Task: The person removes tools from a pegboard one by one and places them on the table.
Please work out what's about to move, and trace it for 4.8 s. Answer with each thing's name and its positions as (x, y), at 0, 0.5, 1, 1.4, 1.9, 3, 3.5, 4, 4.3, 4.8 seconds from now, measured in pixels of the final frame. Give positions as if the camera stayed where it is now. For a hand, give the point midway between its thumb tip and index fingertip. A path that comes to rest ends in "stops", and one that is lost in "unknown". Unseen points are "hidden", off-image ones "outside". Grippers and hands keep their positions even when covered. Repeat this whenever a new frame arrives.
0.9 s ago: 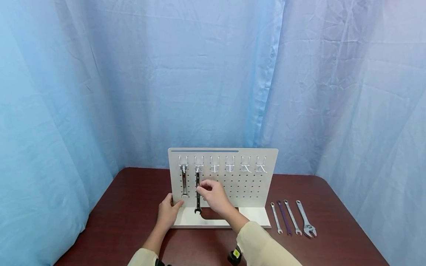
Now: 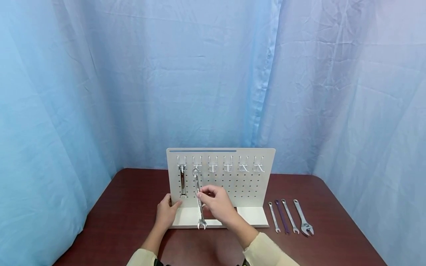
long slim silver combination wrench: (199, 201) (215, 200) (258, 200) (288, 202) (311, 210) (314, 215) stops
right hand: (201, 193) (217, 195) (257, 195) (287, 194) (312, 203) (315, 209) (278, 182) (220, 191) (197, 186) (187, 180)

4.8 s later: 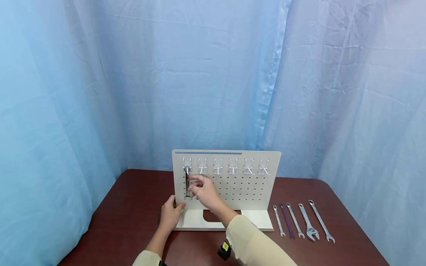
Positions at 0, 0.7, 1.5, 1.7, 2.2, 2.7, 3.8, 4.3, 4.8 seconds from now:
thick shiny combination wrench: (187, 183) (186, 193) (189, 200) (189, 200) (209, 204) (254, 205) (310, 215) (335, 220) hidden
right hand: (192, 182) (189, 193) (193, 198) (194, 198) (212, 203) (255, 203) (312, 209) (337, 216) unknown

